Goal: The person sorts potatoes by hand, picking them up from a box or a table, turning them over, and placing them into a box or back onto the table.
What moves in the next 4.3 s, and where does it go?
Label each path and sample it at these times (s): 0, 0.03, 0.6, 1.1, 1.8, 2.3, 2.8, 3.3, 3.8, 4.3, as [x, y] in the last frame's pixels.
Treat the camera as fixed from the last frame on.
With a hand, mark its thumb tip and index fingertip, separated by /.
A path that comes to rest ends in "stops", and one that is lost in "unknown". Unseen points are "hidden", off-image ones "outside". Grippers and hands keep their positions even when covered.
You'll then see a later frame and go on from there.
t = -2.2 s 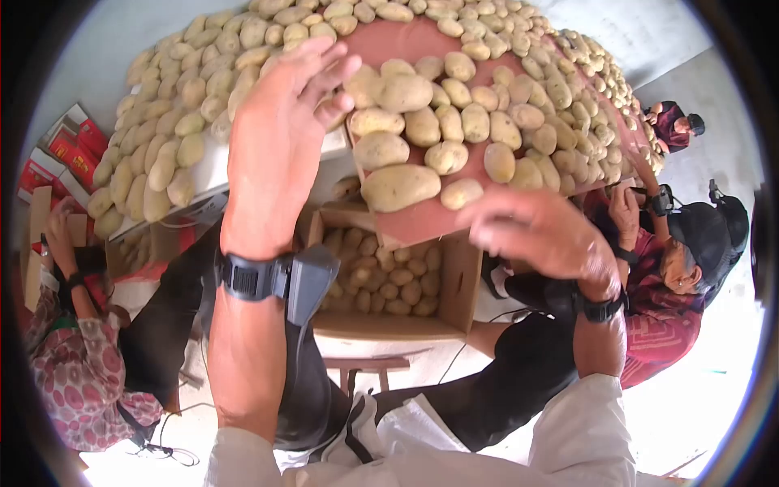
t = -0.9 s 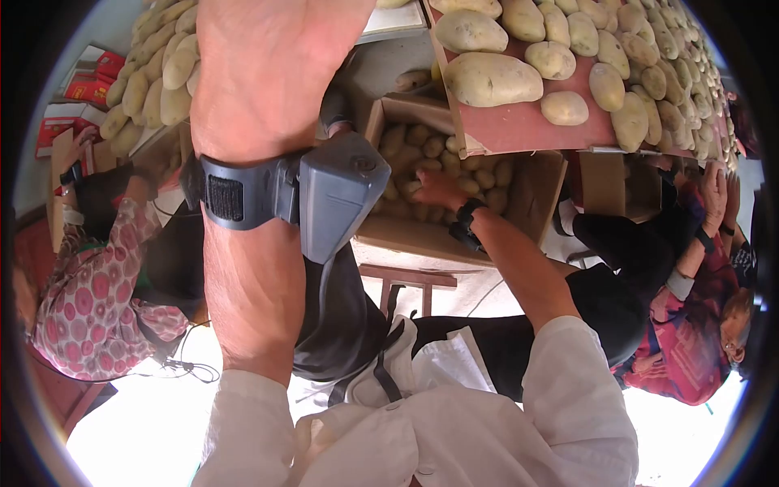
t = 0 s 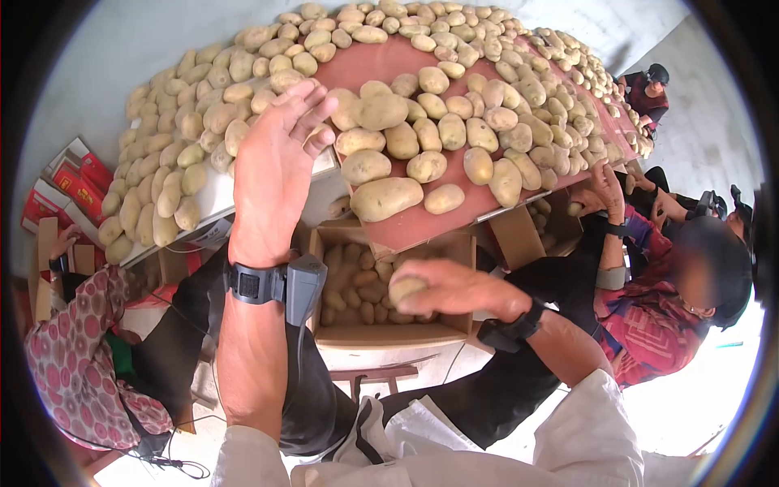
small round potato: [408, 291] [417, 276] [497, 92] hidden hidden hidden hidden hidden hidden hidden
left hand: [288, 101]/[310, 88] [290, 102]/[311, 89] [296, 101]/[314, 90] [329, 111]/[344, 101] [384, 323]/[380, 322] [343, 279]/[341, 286] [358, 260]/[340, 241] [362, 263]/[349, 241] [366, 261]/[347, 251] [369, 270]/[348, 262]
right hand: [404, 306]/[397, 291] [410, 287]/[403, 276] [483, 111]/[488, 103] [530, 156]/[523, 143] [557, 171]/[549, 159] [565, 201]/[549, 190] [544, 222]/[530, 211] [531, 228]/[518, 216] [518, 230]/[505, 220] [517, 231]/[505, 225]

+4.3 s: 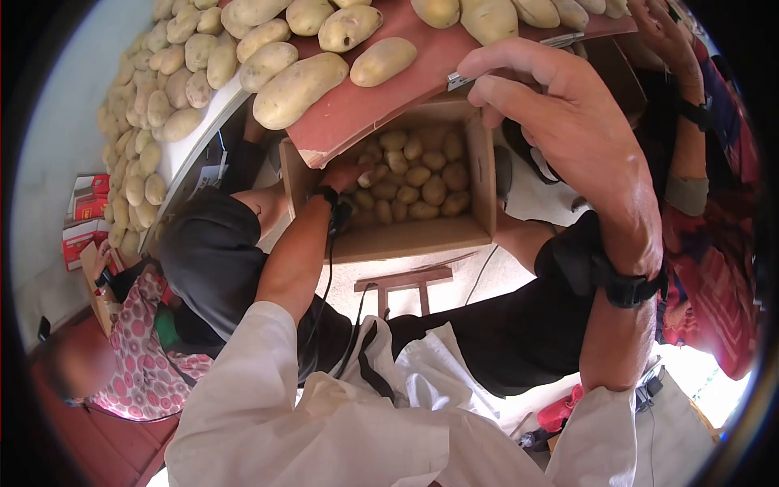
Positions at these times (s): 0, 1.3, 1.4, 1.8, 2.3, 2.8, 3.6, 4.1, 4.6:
slim oblong potato: hidden [415, 186] [416, 168] [417, 51] [415, 36] [414, 33] stops
large pale potato: hidden [421, 226] [419, 224] [408, 229] [385, 226] [385, 208] [391, 193] [369, 170] [371, 156]
left hand: [373, 166]/[353, 161] [382, 155]/[446, 186] [375, 162]/[442, 190] [399, 213]/[427, 202] [373, 217]/[405, 195] [360, 200]/[401, 176] [366, 188]/[404, 159] [338, 176]/[371, 132] [361, 181]/[365, 123]
right hand: [486, 86]/[470, 79] [408, 223]/[392, 149] [399, 198]/[397, 147] [393, 36]/[414, 66] [400, 42]/[423, 31] [408, 39]/[415, 7] [422, 47]/[432, 16] [436, 50]/[449, 28] [430, 82]/[442, 61]

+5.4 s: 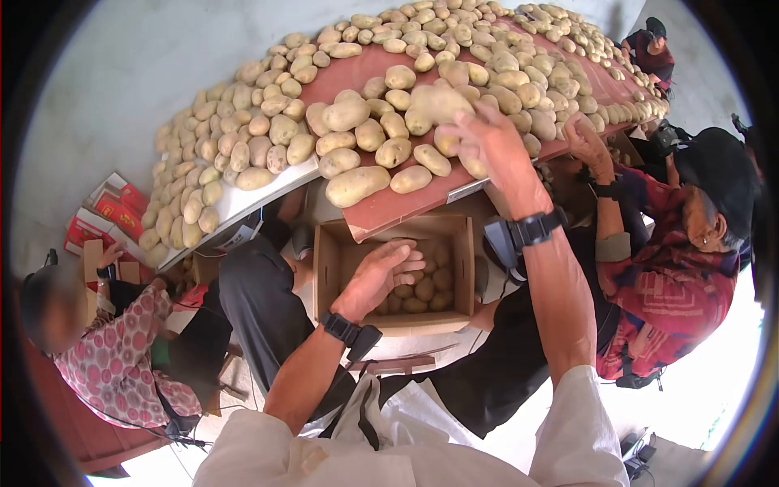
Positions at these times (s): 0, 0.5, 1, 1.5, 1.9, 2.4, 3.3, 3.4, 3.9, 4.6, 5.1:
small oval potato: hidden hidden hidden hidden hidden hidden hidden [423, 279] [431, 245] [443, 235] [404, 75]
long tan potato: hidden hidden hidden hidden hidden hidden [405, 278] [411, 275] [406, 242] [395, 274] [394, 273]
left hand: [405, 248]/[414, 245] [401, 262]/[401, 267] [365, 263]/[367, 268] [342, 293]/[344, 291] [365, 280]/[362, 274] [385, 282]/[376, 269] [403, 272]/[407, 274] [411, 267]/[419, 271] [397, 225]/[429, 230] [398, 255]/[412, 264] [392, 253]/[409, 261]
right hand: [461, 115]/[457, 114] [483, 122]/[473, 116] [497, 130]/[487, 126] [493, 140]/[480, 136] [499, 153]/[489, 149] [497, 155]/[485, 152] [469, 189]/[461, 187] [464, 212]/[460, 207] [433, 266]/[430, 237] [436, 243]/[438, 236] [442, 129]/[438, 123]

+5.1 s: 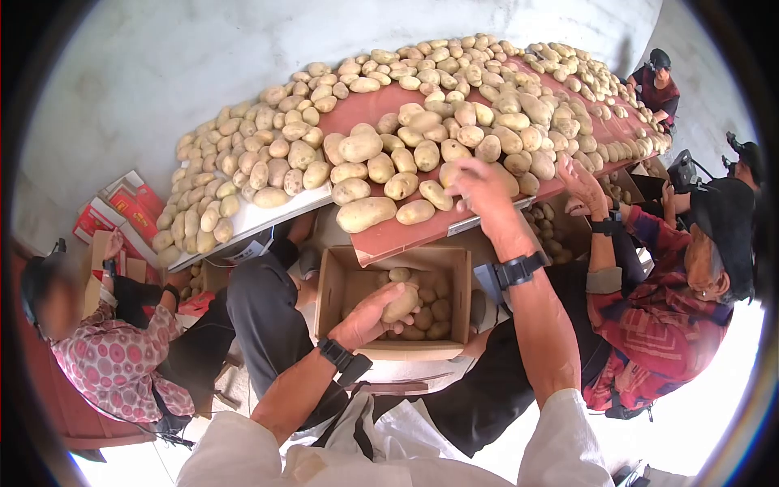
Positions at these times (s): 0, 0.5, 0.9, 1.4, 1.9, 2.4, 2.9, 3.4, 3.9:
small oval potato: [425, 122] [377, 101] stops
long tan potato: [399, 302] [391, 298] [393, 295] [409, 248] [402, 205] [365, 167] stops
left hand: [399, 284]/[414, 292] [377, 271]/[398, 285] [372, 269]/[397, 288] [362, 261]/[387, 272] [351, 255]/[369, 264] [334, 253]/[353, 260] [320, 252]/[334, 257] [351, 296]/[350, 300] [345, 312]/[342, 311]
right hand: [454, 173]/[450, 165] [397, 307]/[389, 280] [395, 305]/[393, 283] [407, 254]/[407, 241] [399, 210]/[404, 196] [385, 170]/[382, 158] [409, 176]/[403, 174] [452, 216]/[441, 221] [470, 260]/[460, 258]

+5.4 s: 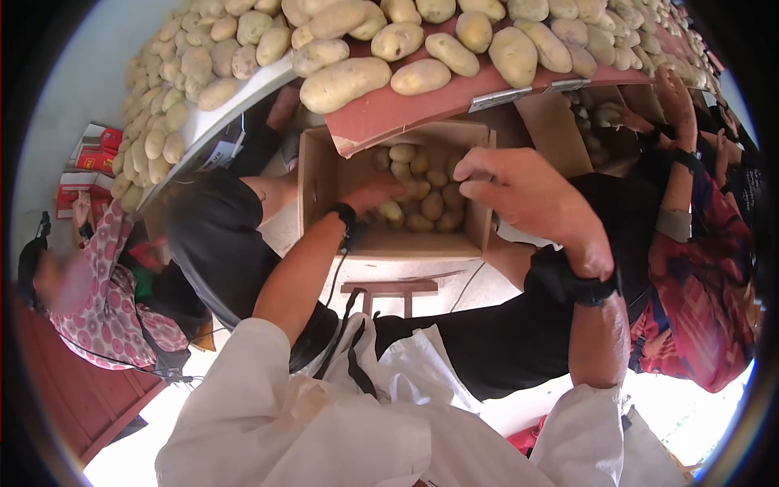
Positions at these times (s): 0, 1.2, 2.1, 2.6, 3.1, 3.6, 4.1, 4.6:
yellowish oblong potato: hidden [360, 95] [353, 45] [346, 46] stops
medium oval potato: hidden [465, 152] [447, 104] [381, 58] [364, 65] [388, 85] [427, 36] outside
left hand: [407, 190]/[400, 182] [367, 124]/[356, 70] [335, 58]/[333, 28] [372, 85]/[378, 32] [360, 100]/[362, 46] [382, 113]/[384, 68] [385, 137]/[392, 122] [370, 187]/[378, 174]
right hand: [474, 191]/[471, 180] [461, 181]/[472, 142] [424, 119]/[443, 114] [377, 59]/[385, 66] [369, 82]/[374, 45] [378, 100]/[389, 72] [412, 37]/[432, 31] outside

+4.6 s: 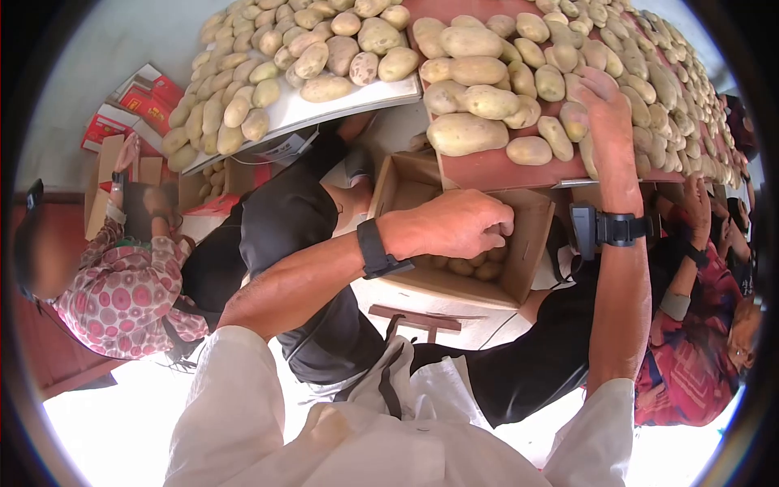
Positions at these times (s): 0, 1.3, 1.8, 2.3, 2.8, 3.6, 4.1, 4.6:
blotchy oblong potato: hidden hidden hidden hidden hidden [387, 174] [488, 201] hidden
left hand: [497, 243]/[501, 232] [364, 154]/[363, 156] [402, 144]/[401, 132] [403, 159]/[399, 150] [381, 132]/[374, 126] [378, 188]/[392, 168] [453, 209]/[459, 192] [228, 258]/[242, 242]
right hand: [576, 85]/[580, 70] [475, 244]/[468, 229] [474, 286]/[463, 260] [481, 271]/[470, 250] [474, 285]/[469, 256] [481, 261]/[482, 235] [505, 217]/[500, 187] [576, 106]/[583, 88]

